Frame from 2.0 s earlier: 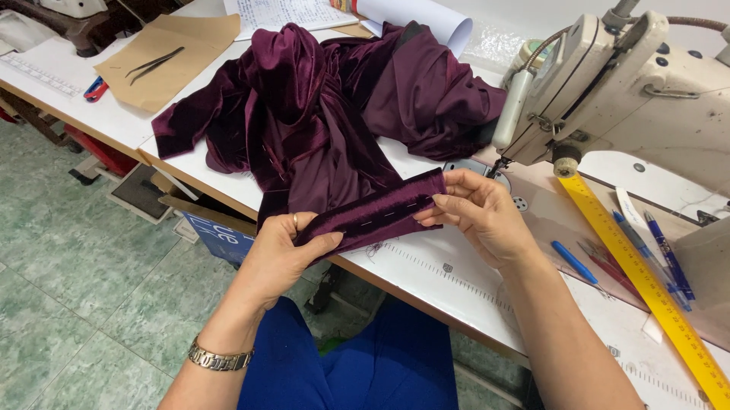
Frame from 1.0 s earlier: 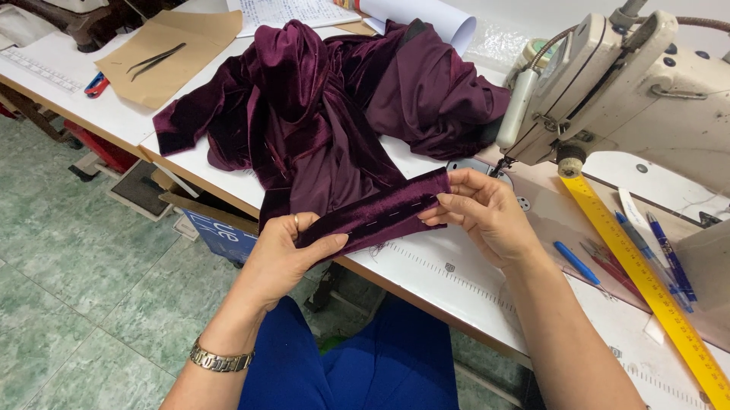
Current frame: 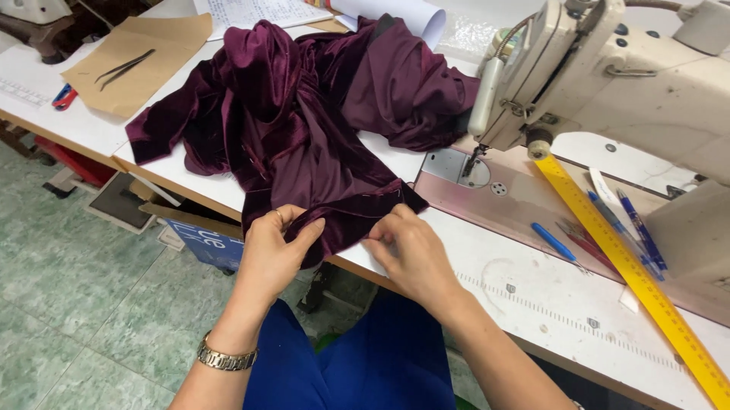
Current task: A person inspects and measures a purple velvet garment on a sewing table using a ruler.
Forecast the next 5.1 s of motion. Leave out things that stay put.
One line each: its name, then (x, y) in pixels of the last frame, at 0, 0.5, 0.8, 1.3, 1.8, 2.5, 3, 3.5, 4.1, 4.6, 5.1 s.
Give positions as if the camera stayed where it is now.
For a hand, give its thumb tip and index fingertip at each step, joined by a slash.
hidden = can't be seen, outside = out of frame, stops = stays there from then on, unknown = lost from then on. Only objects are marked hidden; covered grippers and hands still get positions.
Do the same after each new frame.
purple velvet garment: (302, 131) (302, 129) (349, 137) (394, 176) (317, 127) (318, 126) (318, 126) (318, 126) (309, 117) (315, 157) (328, 139)
yellow ruler: (630, 268) (630, 268) (630, 268) (707, 305) (665, 311) (616, 301) stops
left hand: (323, 223)/(322, 226) (315, 223)/(310, 221) (350, 197)/(336, 202) (459, 298)/(458, 269) (422, 301)/(418, 273) (367, 282)/(362, 281) (352, 270)/(354, 263) (379, 285)/(385, 277) (278, 127)/(283, 47) (406, 30)/(444, 57) (306, 200)/(302, 151)
right hand: (369, 246)/(372, 242) (525, 288)/(528, 295) outside outside outside (598, 325)/(584, 309) (594, 302)/(578, 302) (373, 274)/(360, 252) (363, 265)/(358, 249) (382, 253)/(391, 211) (473, 196)/(459, 201)

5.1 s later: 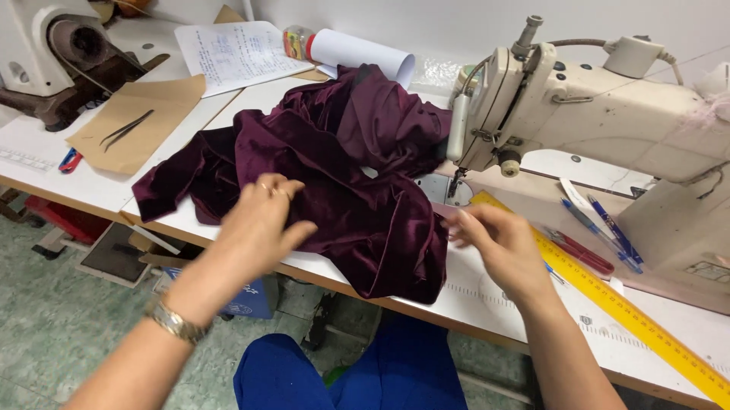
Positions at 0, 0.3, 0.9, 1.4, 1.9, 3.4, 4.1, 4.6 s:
purple velvet garment: (325, 177) (316, 172) (316, 176) (318, 181) (326, 187) (319, 195) (316, 200) (310, 204)
left hand: (309, 233)/(302, 189) (354, 266)/(340, 218) (238, 176)/(225, 217) (278, 213)/(289, 189) (334, 277)/(340, 284) (293, 265)/(283, 299) (225, 311)/(240, 319) (262, 284)/(236, 309)
right hand: (458, 213)/(448, 219) (351, 190)/(350, 165) (352, 300)/(352, 300) (401, 238)/(390, 206) (403, 295)/(397, 290) (432, 260)/(425, 254) (433, 312)/(436, 322) (411, 331)/(409, 324)

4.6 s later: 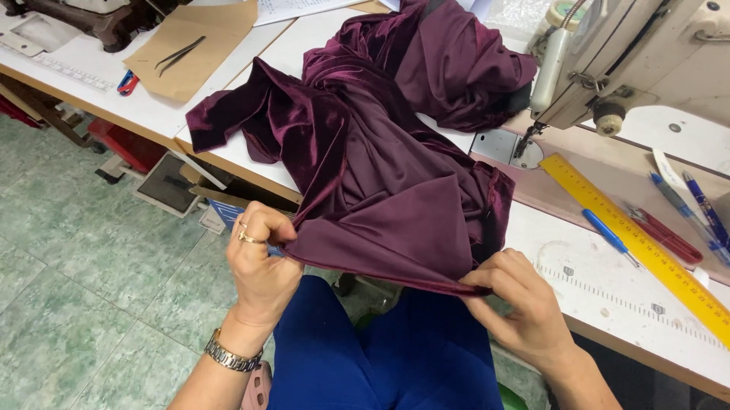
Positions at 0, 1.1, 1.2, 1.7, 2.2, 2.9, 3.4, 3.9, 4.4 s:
purple velvet garment: (371, 142) (391, 118) (401, 94) (448, 102) (435, 116) (429, 114) (435, 109) (438, 111) (437, 105)
left hand: (314, 221)/(288, 243) (442, 222)/(364, 151) (459, 216)/(367, 147) outside (343, 119)/(372, 42) (471, 185)/(456, 161) (458, 132)/(455, 154) (439, 143)/(442, 160) (446, 161)/(438, 169)
right hand: (463, 291)/(462, 283) (449, 80)/(412, 65) outside outside/(651, 140) (571, 203)/(561, 182) (505, 174)/(514, 153) (503, 169)/(500, 171) (498, 186)/(494, 180) (497, 183)/(497, 177)

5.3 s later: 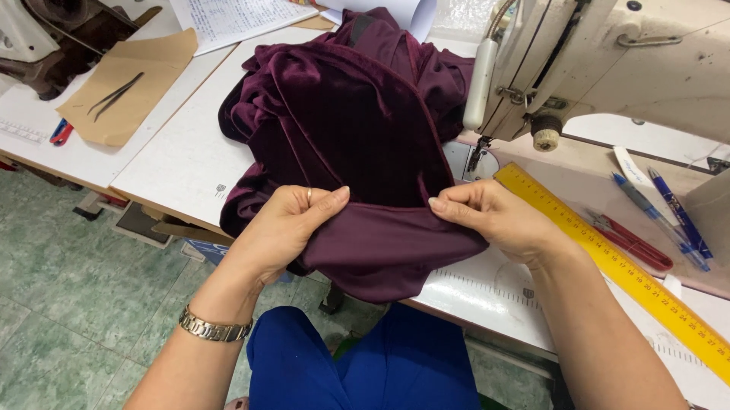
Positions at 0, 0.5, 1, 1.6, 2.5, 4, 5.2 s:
left hand: (343, 198)/(351, 220) (348, 216)/(349, 217) (349, 242)/(355, 232) (348, 233)/(355, 220) (350, 229)/(356, 212) (344, 226)/(351, 206) (328, 217)/(339, 218)
right hand: (436, 207)/(439, 229) (425, 222)/(419, 220) (417, 247)/(407, 229) (416, 231)/(411, 226) (416, 236)/(407, 225) (417, 231)/(405, 216) (434, 224)/(409, 224)

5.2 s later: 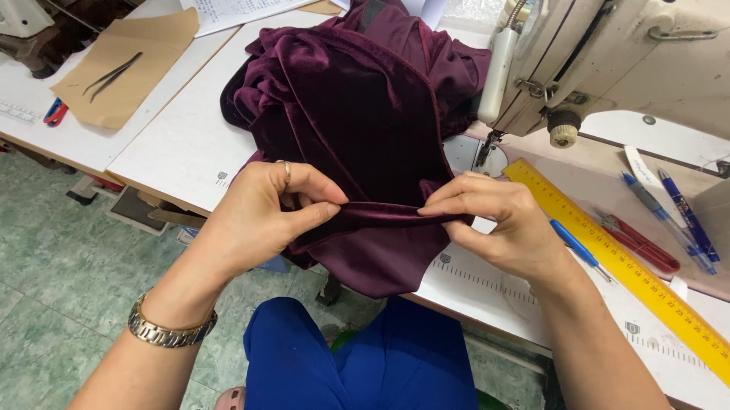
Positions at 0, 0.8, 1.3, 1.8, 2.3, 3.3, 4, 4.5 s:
purple velvet garment: (354, 137) (353, 141) (351, 143) (349, 144) (346, 144) (342, 119) (355, 148) (360, 147)
left hand: (336, 207)/(347, 209) (339, 212)/(355, 210) (342, 209)/(354, 209) (348, 224)/(352, 214) (349, 216)/(350, 213) (350, 163)/(357, 158) (412, 298)/(425, 289) (416, 308)/(423, 299)
right hand: (445, 217)/(420, 217) (434, 209)/(419, 202) (447, 199)/(426, 210) (434, 210)/(425, 200) (434, 206)/(425, 209) (462, 176)/(459, 172) (493, 263)/(488, 251) (494, 257)/(489, 251)

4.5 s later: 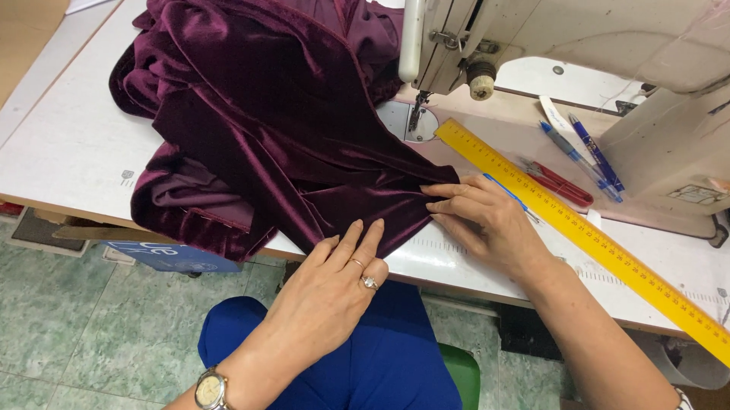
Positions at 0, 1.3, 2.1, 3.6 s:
purple velvet garment: (274, 120) (271, 110) (262, 106) (276, 115)
left hand: (364, 282)/(370, 271) (355, 271)/(363, 265) (299, 243)/(308, 223) (347, 230)/(317, 169)
right hand: (432, 218)/(427, 213) (434, 232)/(424, 210) (465, 215)/(459, 208) unknown

